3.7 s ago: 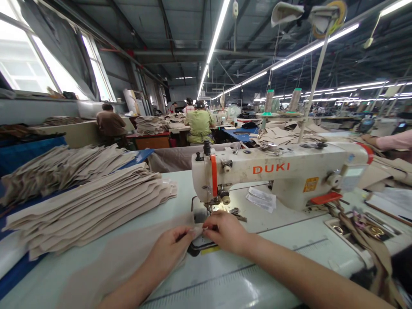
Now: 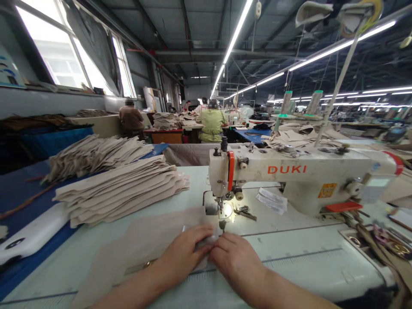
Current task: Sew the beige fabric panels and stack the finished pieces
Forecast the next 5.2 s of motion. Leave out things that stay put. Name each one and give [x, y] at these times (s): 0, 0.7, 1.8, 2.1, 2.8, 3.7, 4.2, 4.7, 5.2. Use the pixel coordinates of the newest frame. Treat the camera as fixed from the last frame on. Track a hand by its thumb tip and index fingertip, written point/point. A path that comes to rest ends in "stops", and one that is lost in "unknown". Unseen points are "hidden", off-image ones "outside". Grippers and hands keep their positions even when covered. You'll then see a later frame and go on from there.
beige zippered fabric panel: [140, 256] [148, 243] [155, 231] [155, 232] [155, 231] [166, 223] [165, 223] [165, 221] [169, 218]
small white label: [198, 237] [188, 219] [188, 217] [188, 218] [189, 218] [197, 210] [196, 211] [196, 211] [197, 206]
left hand: [209, 246]/[216, 236] [204, 227]/[215, 224] [203, 223]/[214, 226] [205, 224]/[215, 226] [207, 233]/[215, 223] [216, 225]/[222, 214] [217, 225]/[223, 215] [215, 224]/[221, 214] [215, 220]/[221, 211]
right hand: [206, 258]/[213, 261] [216, 255]/[211, 260] [214, 244]/[212, 247] [214, 246]/[213, 247] [220, 230]/[218, 230] [223, 217]/[223, 221] [223, 217]/[224, 220] [223, 220]/[225, 223] [224, 218]/[226, 223]

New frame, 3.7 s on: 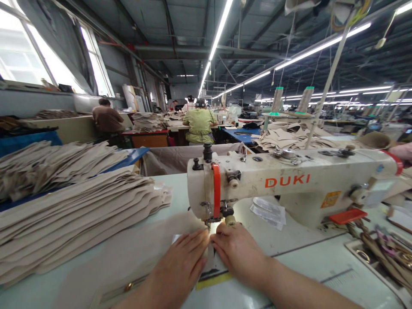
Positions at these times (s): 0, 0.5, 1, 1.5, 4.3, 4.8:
beige zippered fabric panel: [132, 266] [131, 266] [131, 264] [137, 258] hidden hidden
left hand: [204, 257]/[212, 239] [205, 257]/[212, 239] [202, 255]/[210, 238] [203, 249]/[209, 233] unknown

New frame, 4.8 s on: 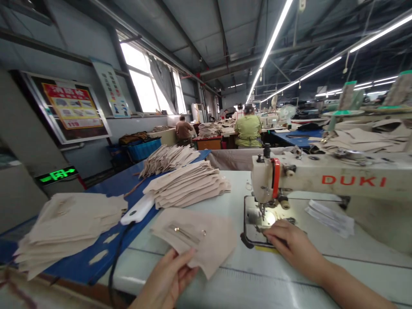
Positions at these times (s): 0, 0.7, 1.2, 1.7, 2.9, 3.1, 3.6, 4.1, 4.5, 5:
beige zippered fabric panel: [193, 238] [208, 238] [197, 236] [211, 220] [205, 224] [205, 224] [203, 225] [205, 222] [209, 219] [209, 220]
small white label: hidden hidden hidden [323, 205] [252, 226] [250, 224] [248, 224] [255, 227] [245, 221] [234, 213]
left hand: [195, 251]/[191, 240] [238, 252]/[247, 233] [234, 235]/[240, 221] [250, 230]/[252, 216] [245, 223]/[253, 225] [244, 220]/[250, 225] [239, 222]/[246, 229] [246, 222]/[251, 231] [250, 221]/[257, 229] [251, 220]/[260, 228]
right hand: [268, 235]/[264, 243] [265, 237]/[257, 237] [258, 251]/[253, 252] [336, 219]/[329, 222] [257, 228]/[252, 229] [257, 227]/[254, 230] [256, 265]/[247, 250] [258, 255]/[256, 253] [260, 251]/[255, 249] [257, 253]/[254, 249]

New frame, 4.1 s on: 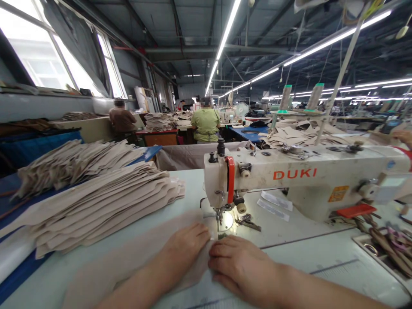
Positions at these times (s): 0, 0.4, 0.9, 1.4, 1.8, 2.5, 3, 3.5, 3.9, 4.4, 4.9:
beige zippered fabric panel: [138, 262] [145, 254] [146, 255] [146, 255] [147, 255] [150, 254] [158, 245] [152, 253] [156, 246] [159, 243] [160, 239]
small white label: [212, 241] [200, 237] [185, 231] [186, 230] [186, 232] [192, 230] [193, 224] [191, 231] [193, 225] [194, 223] [195, 218]
left hand: [202, 238]/[208, 247] [206, 235]/[214, 242] [207, 234]/[218, 240] [207, 236]/[218, 240] [203, 239]/[217, 239] [216, 245]/[220, 231] [218, 239]/[221, 227] [215, 250]/[220, 235] [217, 241]/[221, 228] [217, 239]/[222, 226] [216, 234]/[220, 223]
right hand: [214, 282]/[213, 277] [217, 273]/[211, 272] [214, 276]/[211, 271] [215, 274]/[213, 272] [223, 248]/[218, 252] [225, 237]/[223, 239] [226, 233]/[225, 234] [224, 236]/[222, 237] [225, 233]/[224, 234] stops

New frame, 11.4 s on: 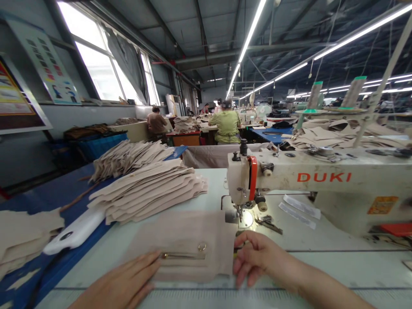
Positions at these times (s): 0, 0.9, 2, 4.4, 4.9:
beige zippered fabric panel: [180, 246] [177, 237] [180, 231] [181, 232] [173, 243]
bunch of white labels: [299, 210] [299, 210] [292, 204] hidden [289, 211]
left hand: [144, 286]/[163, 265] [227, 243]/[231, 224] [225, 242]/[228, 224] [224, 242]/[227, 224] [231, 246]/[235, 234]
right hand: [234, 251]/[236, 246] [263, 247]/[260, 255] [304, 217]/[302, 219] unknown

